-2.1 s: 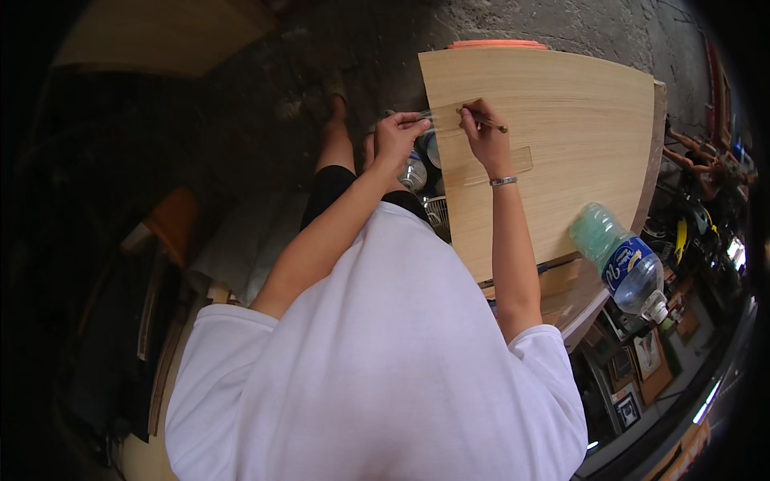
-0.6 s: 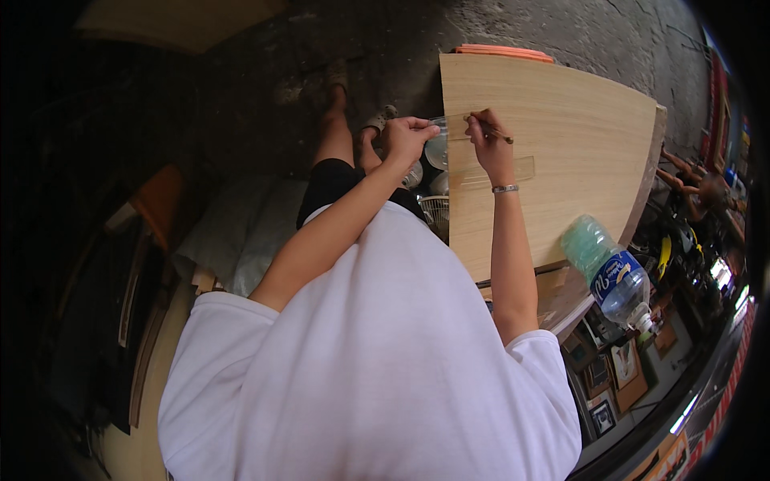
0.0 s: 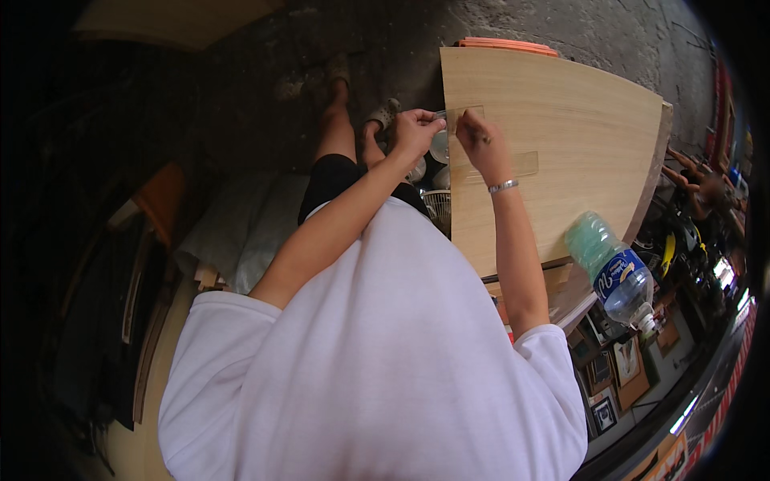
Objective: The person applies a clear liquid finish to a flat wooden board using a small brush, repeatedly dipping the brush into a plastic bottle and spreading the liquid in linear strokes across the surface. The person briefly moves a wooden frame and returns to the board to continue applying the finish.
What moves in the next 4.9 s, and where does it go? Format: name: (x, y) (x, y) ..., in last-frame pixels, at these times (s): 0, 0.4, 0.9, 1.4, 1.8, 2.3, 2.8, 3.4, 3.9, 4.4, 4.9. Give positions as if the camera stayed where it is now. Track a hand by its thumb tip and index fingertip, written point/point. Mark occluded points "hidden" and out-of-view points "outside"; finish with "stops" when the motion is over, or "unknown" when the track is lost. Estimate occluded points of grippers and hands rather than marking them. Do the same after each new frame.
pen-shaped glass cutter: (476, 129) (488, 123) (538, 186) (567, 263) (603, 287) (604, 293) (594, 296) (582, 340) (633, 314) hidden hidden
small clear glass strip: (455, 120) (456, 121) (452, 118) (615, 252) (623, 275) (623, 277) (625, 283) hidden hidden hidden hidden
left hand: (445, 122)/(440, 118) (445, 124)/(438, 121) (433, 122)/(428, 117) (615, 253)/(609, 241) (629, 273)/(627, 266) (630, 272)/(629, 268) (632, 281)/(628, 274) (611, 244)/(605, 231) (572, 126)/(561, 120) (448, 82)/(441, 78) (432, 166)/(427, 162)
right hand: (460, 128)/(462, 125) (472, 114)/(475, 114) (522, 166)/(525, 158) (565, 263)/(556, 249) (599, 290)/(595, 276) (600, 296)/(595, 283) (589, 298)/(585, 284) (592, 332)/(583, 329) (651, 306)/(643, 311) (650, 317)/(648, 320) (551, 198)/(553, 188)

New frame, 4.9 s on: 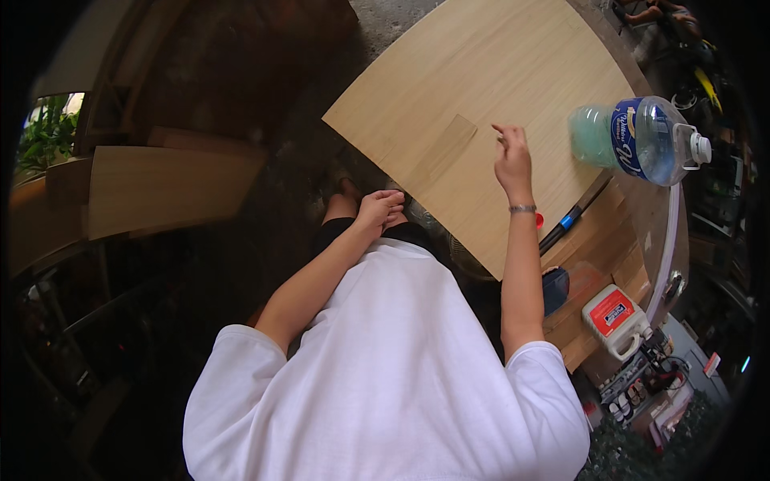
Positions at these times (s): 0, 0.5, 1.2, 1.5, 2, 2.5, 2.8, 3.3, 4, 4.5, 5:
pen-shaped glass cutter: hidden hidden (466, 155) (439, 150) (412, 149) (401, 155) (426, 147) (418, 153) (436, 166) (425, 147) (411, 156)
longer clear glass strip: (438, 155) (436, 163) (416, 160) (410, 145) (415, 139) (422, 138) (409, 155) (406, 159) (411, 155) (403, 164) (402, 168)
left hand: (401, 194)/(399, 194) (409, 198)/(407, 199) (392, 181)/(393, 179) (388, 171)/(388, 170) (391, 169)/(389, 167) (395, 168)/(393, 167) (389, 177)/(388, 175) (390, 178)/(389, 177) (394, 179)/(393, 178) (393, 181)/(392, 181) (399, 176)/(398, 176)
right hand: (500, 135)/(494, 126) (479, 129)/(478, 125) (448, 146)/(448, 142) (418, 148)/(418, 142) (394, 154)/(397, 153) (394, 163)/(394, 158) (406, 152)/(408, 153) (400, 154)/(402, 152) (417, 166)/(418, 167) (406, 150)/(406, 149) (398, 160)/(401, 157)

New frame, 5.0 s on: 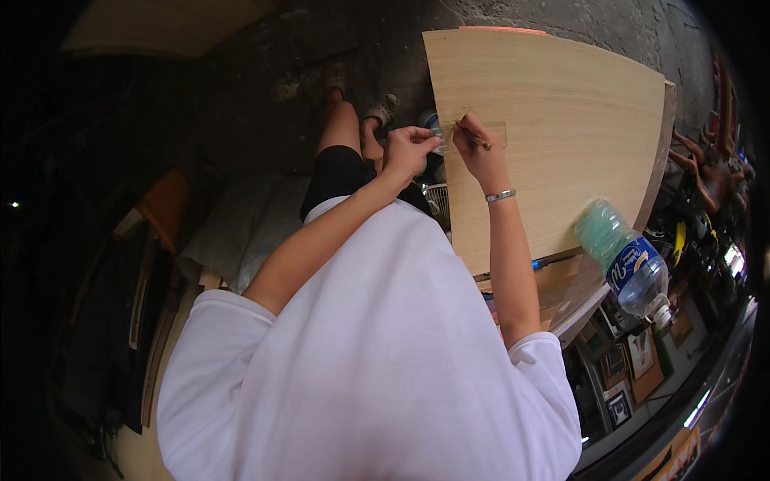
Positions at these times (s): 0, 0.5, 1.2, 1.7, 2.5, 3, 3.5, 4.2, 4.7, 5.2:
pen-shaped glass cutter: (473, 136) (495, 148) (472, 141) (486, 172) (512, 217) (597, 261) (624, 282) (578, 286) hidden hidden
longer clear glass strip: (452, 137) (450, 139) (448, 139) (459, 140) (467, 150) (636, 246) (641, 264) hidden hidden hidden
left hand: (439, 139)/(434, 136) (423, 143)/(419, 141) (438, 143)/(433, 139) (437, 144)/(433, 142) (450, 144)/(449, 142) (638, 246)/(633, 240) (648, 257)/(644, 251) (629, 241)/(624, 228) (530, 106)/(519, 100) (418, 44)/(416, 42)
right hand: (456, 129)/(462, 129) (480, 133)/(478, 131) (456, 134)/(462, 131) (469, 156)/(472, 157) (503, 202)/(499, 196) (595, 260)/(583, 247) (620, 282)/(610, 271) (574, 288)/(569, 277) (669, 306)/(661, 313) (671, 299)/(663, 302)

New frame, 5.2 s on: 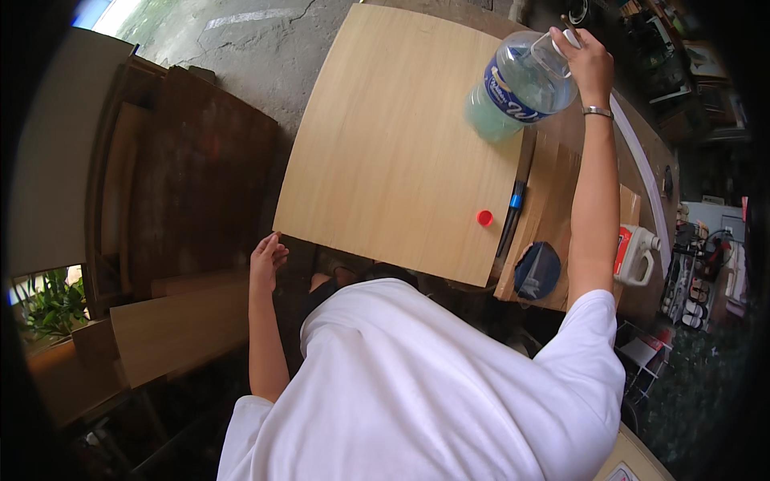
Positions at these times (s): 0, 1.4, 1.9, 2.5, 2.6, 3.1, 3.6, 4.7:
pen-shaped glass cutter: hidden hidden (546, 322) (553, 280) (557, 280) (567, 283) (544, 310) (389, 237)
long clear glass sheet: (547, 232) (547, 232) (547, 232) (545, 232) (545, 232) (547, 235) (535, 229) (363, 167)
left hand: (276, 239)/(279, 235) (273, 340)/(276, 344) (378, 312)/(383, 303) (522, 283)/(509, 263) (521, 283)/(508, 264) (531, 279)/(528, 271) (497, 297)/(497, 289) (329, 246)/(330, 239)
right hand: (550, 29)/(568, 38) (347, 314)/(348, 313) (544, 317)/(539, 318) (545, 276)/(547, 282) (545, 275)/(545, 281) (556, 278)/(553, 273) (527, 302)/(530, 289) (364, 238)/(365, 227)

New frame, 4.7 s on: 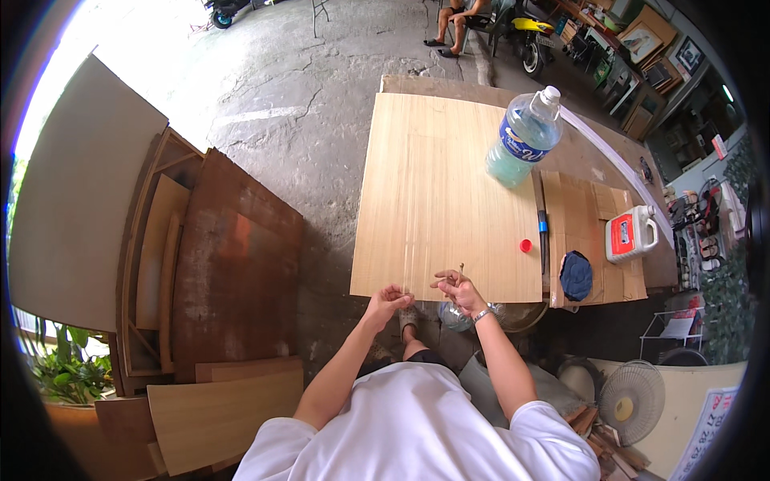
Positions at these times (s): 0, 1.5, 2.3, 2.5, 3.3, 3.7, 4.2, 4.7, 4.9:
pen-shaped glass cutter: (460, 278) (541, 252) (537, 231) (493, 185) (451, 141) (448, 143) (446, 169) (445, 200) (444, 214)
left hand: (409, 297)/(407, 292) (406, 291)/(399, 286) (333, 307)/(326, 309) (316, 335)/(314, 339) (310, 365)/(312, 370) (315, 354)/(316, 358) stops
right hand: (439, 284)/(436, 275) (529, 246)/(530, 251) (525, 220)/(526, 223) (479, 180)/(481, 182) (439, 144)/(441, 149) (437, 145)/(440, 150) (434, 170)/(437, 174) (432, 200)/(436, 202) (432, 211)/(437, 214)

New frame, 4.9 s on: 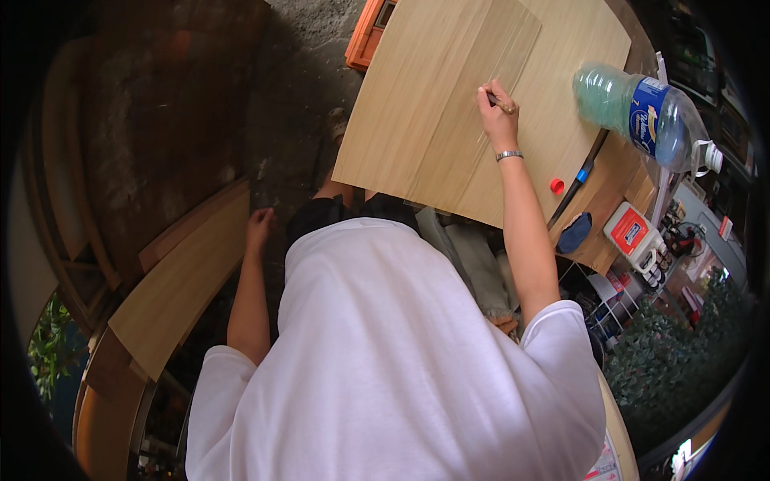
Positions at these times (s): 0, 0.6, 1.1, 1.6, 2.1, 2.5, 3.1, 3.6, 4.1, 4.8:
pen-shaped glass cutter: (497, 102) (470, 161) (446, 201) (461, 248) (409, 229) (414, 226) (414, 212) (415, 208) (417, 209) (405, 223)
left hand: (271, 208)/(271, 211) (272, 214)/(271, 215) (280, 223)/(279, 223) (372, 203)/(369, 196) (409, 188)/(403, 187) (410, 190)/(405, 190) (406, 188)/(404, 188) (406, 185)/(403, 184) (406, 187)/(403, 186) (399, 189)/(396, 189)
right hand: (482, 89)/(486, 94) (459, 146)/(463, 150) (435, 186)/(439, 193) (447, 237)/(448, 234) (404, 240)/(402, 235) (412, 231)/(406, 228) (409, 221)/(405, 215) (411, 218)/(408, 212) (412, 218)/(407, 214) (403, 230)/(399, 228)

